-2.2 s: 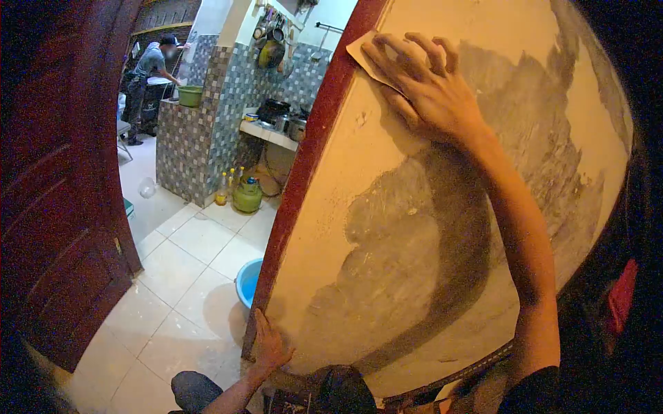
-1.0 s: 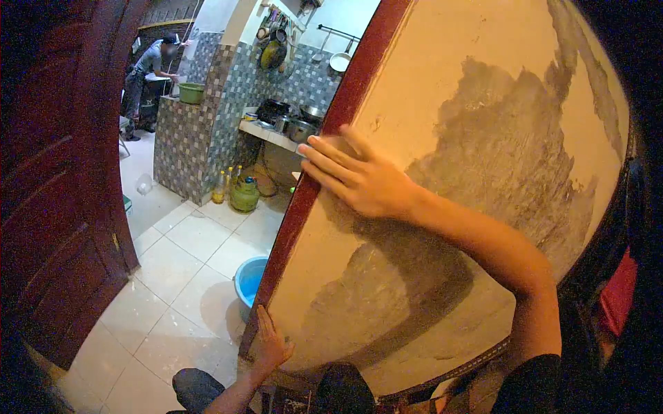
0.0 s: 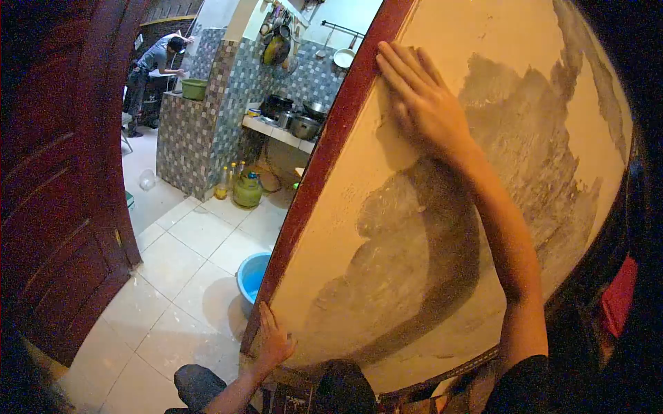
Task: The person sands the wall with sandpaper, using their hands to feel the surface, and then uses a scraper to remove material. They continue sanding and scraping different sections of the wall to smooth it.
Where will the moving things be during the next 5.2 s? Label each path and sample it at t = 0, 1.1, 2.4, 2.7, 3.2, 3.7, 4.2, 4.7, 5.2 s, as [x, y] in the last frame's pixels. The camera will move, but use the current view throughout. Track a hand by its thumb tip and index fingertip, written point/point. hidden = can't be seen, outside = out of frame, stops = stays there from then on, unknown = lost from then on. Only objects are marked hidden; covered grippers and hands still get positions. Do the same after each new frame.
folded brown sandpaper: hidden [417, 50] hidden [425, 53] [393, 75] [394, 78] [420, 36] [412, 28] hidden
right hand: [387, 115]/[364, 77] [391, 93]/[364, 61] [374, 125]/[346, 102] [403, 95]/[380, 62] [396, 113]/[368, 72] [389, 121]/[363, 81] [413, 67]/[383, 33] [409, 52]/[385, 17] [375, 182]/[330, 159]

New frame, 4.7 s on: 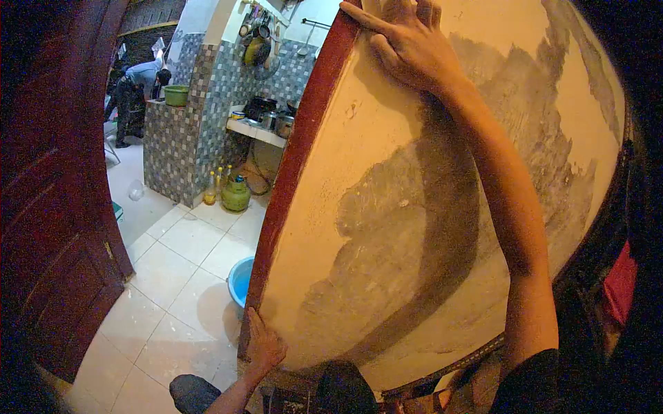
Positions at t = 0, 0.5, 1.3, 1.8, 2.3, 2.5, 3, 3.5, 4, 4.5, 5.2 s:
folded brown sandpaper: [381, 12] hidden hidden hidden [285, 361] [287, 359] [283, 354] stops
left hand: [287, 342]/[262, 320] [285, 341]/[259, 316] [285, 341]/[257, 313] [285, 339]/[261, 312] [264, 327]/[258, 325] [279, 355]/[267, 357] [291, 357]/[289, 354] [286, 355]/[286, 352] [286, 351]/[287, 347] [289, 353]/[285, 346] [288, 352]/[293, 347]
right hand: [379, 38]/[351, 4] [352, 178]/[300, 157] [361, 153]/[329, 111] [346, 237]/[317, 202] [293, 363]/[287, 358] [293, 365]/[290, 354] [288, 358]/[283, 355] [285, 353]/[279, 355] [285, 354]/[279, 358] [285, 357]/[281, 356] [288, 352]/[281, 351]

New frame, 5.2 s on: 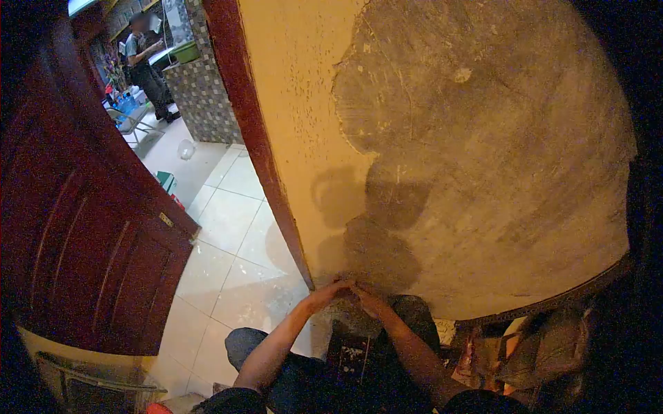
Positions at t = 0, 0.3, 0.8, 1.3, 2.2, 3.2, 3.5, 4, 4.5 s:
folded brown sandpaper: [349, 287] [346, 288] [261, 260] [315, 176] hidden hidden hidden [335, 144] [316, 86]
left hand: [348, 289]/[355, 282] [350, 293]/[356, 286] [285, 260]/[280, 234] [336, 171]/[269, 138] [347, 178]/[303, 149] [327, 78]/[268, 39] [340, 193]/[299, 165] [355, 146]/[298, 111] [341, 82]/[268, 41]
right hand: [353, 286]/[346, 284] [348, 287]/[341, 290] [331, 296]/[328, 296] [318, 291]/[317, 296] [323, 291]/[324, 294] [325, 298]/[326, 296] [325, 294]/[327, 291] [331, 300]/[335, 302] [328, 301]/[331, 300]

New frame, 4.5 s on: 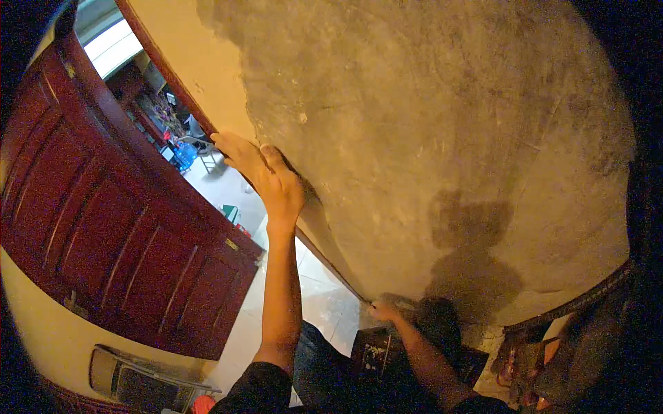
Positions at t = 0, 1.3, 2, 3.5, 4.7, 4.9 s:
folded brown sandpaper: [259, 153] [285, 170] [317, 204] [274, 158] stops
left hand: [271, 147]/[228, 136] [300, 168]/[255, 158] [323, 194]/[282, 181] [295, 161]/[255, 144] [228, 91]/[186, 72] [291, 168]/[252, 145]

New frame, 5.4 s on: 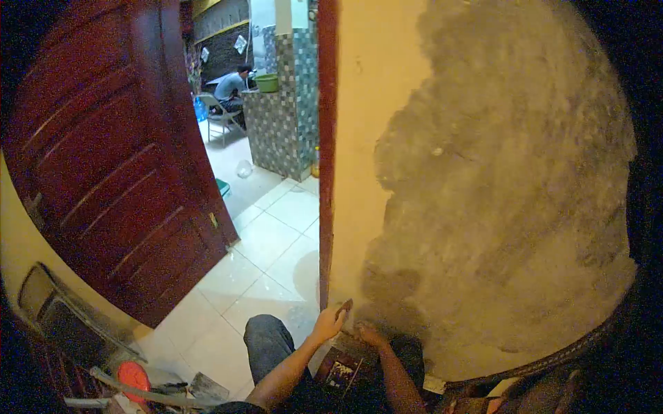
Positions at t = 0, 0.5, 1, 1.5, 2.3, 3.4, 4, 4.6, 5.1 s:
folded brown sandpaper: [345, 307] [348, 318] [351, 324] [348, 324] [352, 319] stops
left hand: [345, 312]/[346, 305] [347, 314]/[345, 312] [348, 318]/[348, 315] [348, 320]/[348, 319] [348, 314]/[345, 311] [351, 315]/[346, 315] [354, 313]/[352, 312] stops

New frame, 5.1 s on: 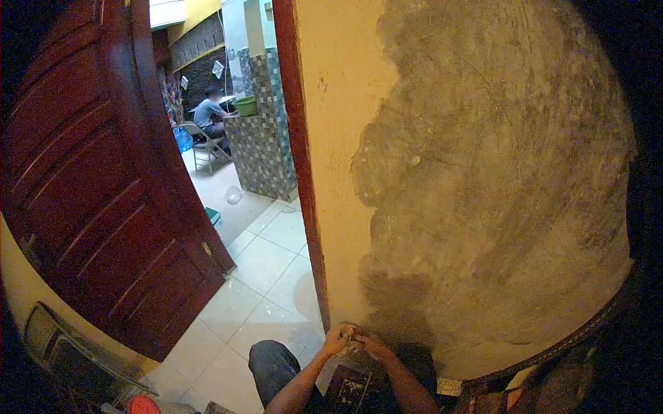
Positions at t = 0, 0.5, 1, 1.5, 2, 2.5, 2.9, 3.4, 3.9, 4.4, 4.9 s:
left hand: [351, 330]/[353, 327] [351, 332]/[353, 329] [349, 328]/[353, 329] [349, 334]/[350, 329] [351, 344]/[353, 331] [354, 340]/[356, 332] [355, 342]/[357, 338] [354, 335]/[355, 340] stops
right hand: [356, 337]/[350, 333] [358, 341]/[354, 344] [360, 340]/[358, 341] [364, 343]/[363, 341] [354, 341]/[353, 335] [354, 338]/[358, 333] [355, 339]/[360, 335] [351, 340]/[355, 339] [352, 340]/[354, 334] [352, 338]/[352, 333] [355, 338]/[358, 333]

